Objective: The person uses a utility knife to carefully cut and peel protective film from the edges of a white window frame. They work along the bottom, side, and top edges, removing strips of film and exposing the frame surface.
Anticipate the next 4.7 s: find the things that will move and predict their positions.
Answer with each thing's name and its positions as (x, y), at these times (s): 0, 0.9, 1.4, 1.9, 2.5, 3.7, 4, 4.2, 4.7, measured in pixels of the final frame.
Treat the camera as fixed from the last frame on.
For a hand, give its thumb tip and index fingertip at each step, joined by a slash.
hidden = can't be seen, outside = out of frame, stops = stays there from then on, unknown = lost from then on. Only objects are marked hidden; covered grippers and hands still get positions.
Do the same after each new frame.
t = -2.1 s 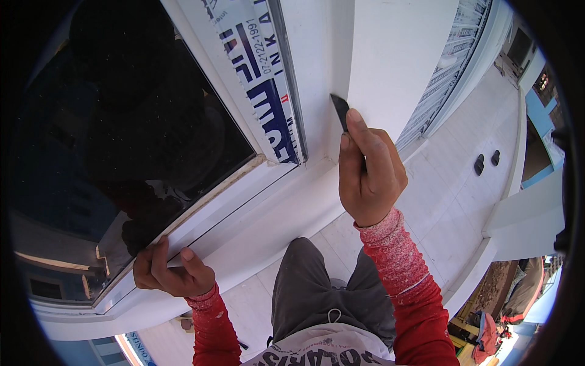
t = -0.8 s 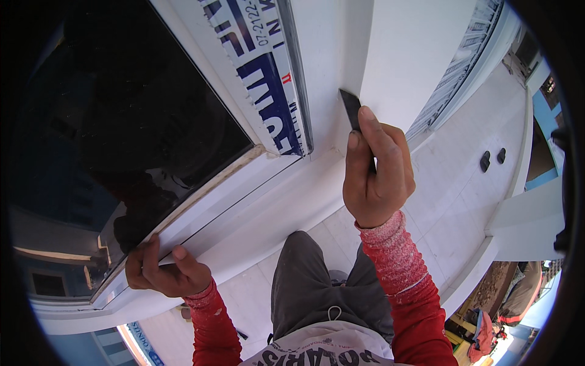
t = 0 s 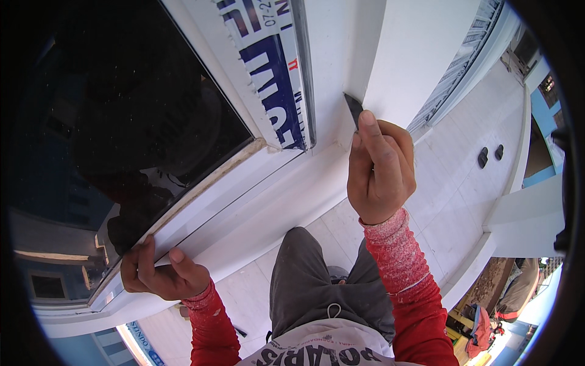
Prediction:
dark utility knife blade: (355, 108) (349, 131) (347, 133) (346, 137) (343, 145) hidden hidden hidden hidden
right hand: (355, 138)/(364, 104) (352, 156)/(356, 129) (352, 159)/(355, 132) (349, 161)/(352, 135) (349, 168)/(348, 145) unknown

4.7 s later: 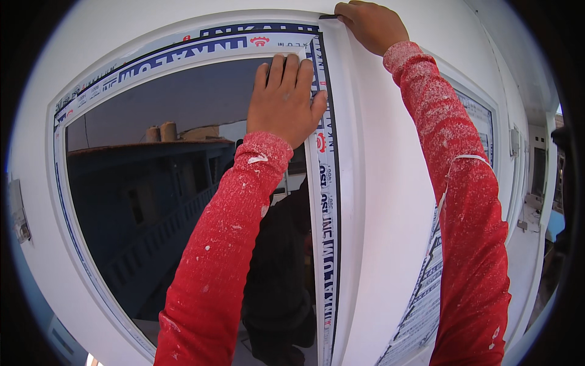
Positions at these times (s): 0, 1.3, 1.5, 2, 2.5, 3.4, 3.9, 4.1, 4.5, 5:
dark utility knife blade: (330, 16) (332, 19) (338, 20) (355, 21) (345, 25) (346, 30) (334, 29) (325, 29) (321, 27) (329, 28)
right hand: (345, 17)/(345, 16) (339, 13)/(346, 18) (330, 16)/(336, 19) (363, 20)/(361, 14) (353, 24)/(349, 20) (354, 24)/(349, 20) (341, 34)/(343, 29) (333, 39)/(333, 36) (334, 44)/(328, 31) (336, 47)/(334, 38)

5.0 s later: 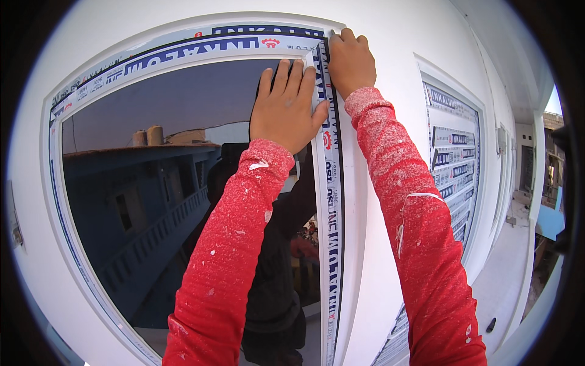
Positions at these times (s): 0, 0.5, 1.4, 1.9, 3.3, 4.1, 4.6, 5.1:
dark utility knife blade: (331, 34) (326, 33) (330, 33) (326, 33) hidden hidden (361, 103) (326, 34)
right hand: (337, 51)/(335, 43) (335, 50)/(332, 39) (336, 50)/(335, 43) (338, 48)/(333, 38) outside outside (371, 128)/(371, 116) (333, 49)/(332, 46)

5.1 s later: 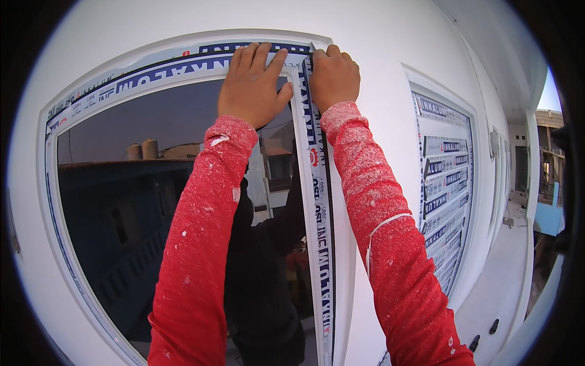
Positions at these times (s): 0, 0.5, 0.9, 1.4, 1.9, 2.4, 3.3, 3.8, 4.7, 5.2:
left hand: (285, 80)/(281, 49) (287, 82)/(281, 50) (286, 82)/(283, 50) (286, 81)/(283, 50) (288, 82)/(283, 52) (287, 82)/(281, 52) (326, 70)/(320, 41) (321, 65)/(315, 50) (305, 55)/(299, 40) (310, 68)/(309, 52)
right hand: (320, 64)/(319, 61) (320, 68)/(322, 64) (319, 68)/(321, 64) (322, 66)/(323, 63) (324, 67)/(325, 66) (324, 64)/(325, 64) outside outside outside outside

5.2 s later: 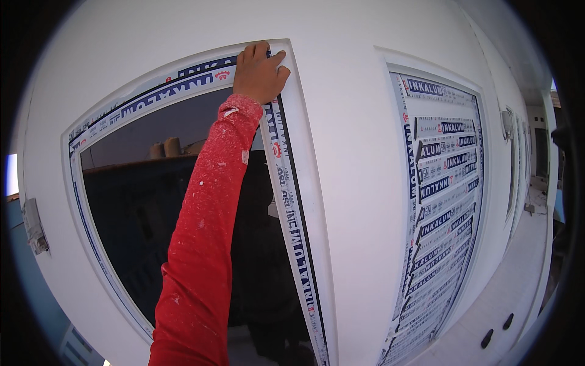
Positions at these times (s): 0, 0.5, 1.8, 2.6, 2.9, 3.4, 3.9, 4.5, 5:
dark utility knife blade: hidden (374, 354) hidden (376, 364) (382, 364) (393, 363) (352, 336) (268, 61) (272, 67)
left hand: (279, 68)/(278, 53) (287, 92)/(283, 82) (321, 128)/(317, 129) (280, 53)/(269, 47) (283, 48)/(273, 46) (342, 236)/(338, 229) (349, 332)/(358, 332) (268, 53)/(259, 56) (270, 54)/(261, 54)
right hand: outside (378, 353)/(375, 351) outside outside/(375, 365) outside (396, 364)/(392, 361) (360, 337)/(352, 332) outside outside

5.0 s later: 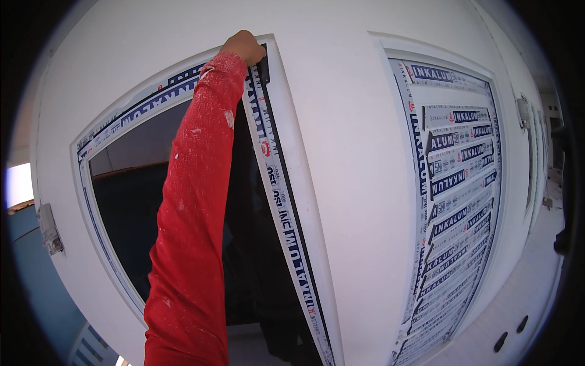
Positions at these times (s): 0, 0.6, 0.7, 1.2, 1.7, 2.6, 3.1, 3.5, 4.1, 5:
dark utility knife blade: (265, 64) (265, 63) (265, 63) (260, 64) (258, 65) (255, 50) (261, 43) stops
left hand: (260, 52)/(253, 52) (259, 48)/(251, 53) (261, 47)/(254, 52) (259, 47)/(254, 55) (260, 50)/(254, 58) (250, 45)/(241, 48) (251, 46)/(247, 43) (250, 47)/(252, 39) stops

